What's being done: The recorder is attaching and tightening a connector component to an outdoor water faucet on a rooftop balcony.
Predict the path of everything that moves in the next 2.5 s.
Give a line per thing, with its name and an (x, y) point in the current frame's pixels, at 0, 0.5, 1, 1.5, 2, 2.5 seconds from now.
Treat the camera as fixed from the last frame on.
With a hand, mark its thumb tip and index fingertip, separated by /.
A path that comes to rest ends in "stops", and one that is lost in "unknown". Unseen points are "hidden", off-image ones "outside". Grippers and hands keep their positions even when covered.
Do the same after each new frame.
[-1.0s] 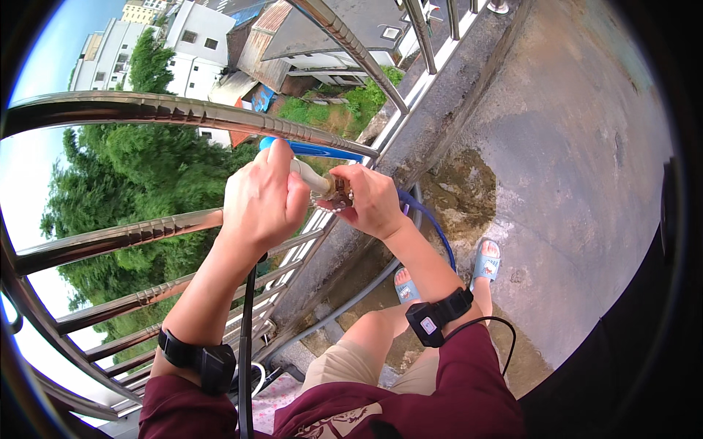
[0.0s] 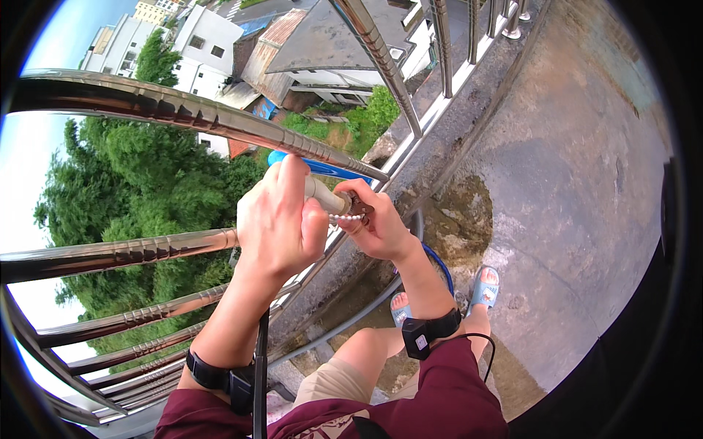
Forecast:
blue hose: (442, 263) (449, 258) (445, 244) (444, 244) (443, 236) (446, 236)
left hand: (313, 198)/(306, 169) (317, 201)/(308, 179) (329, 202)/(317, 185) (320, 187)/(308, 169) (326, 188)/(313, 168) (325, 187)/(310, 176)
right hand: (335, 214)/(341, 184) (343, 231)/(342, 192) (344, 228)/(352, 196) (346, 223)/(356, 189) (339, 220)/(341, 187) (344, 227)/(364, 171)

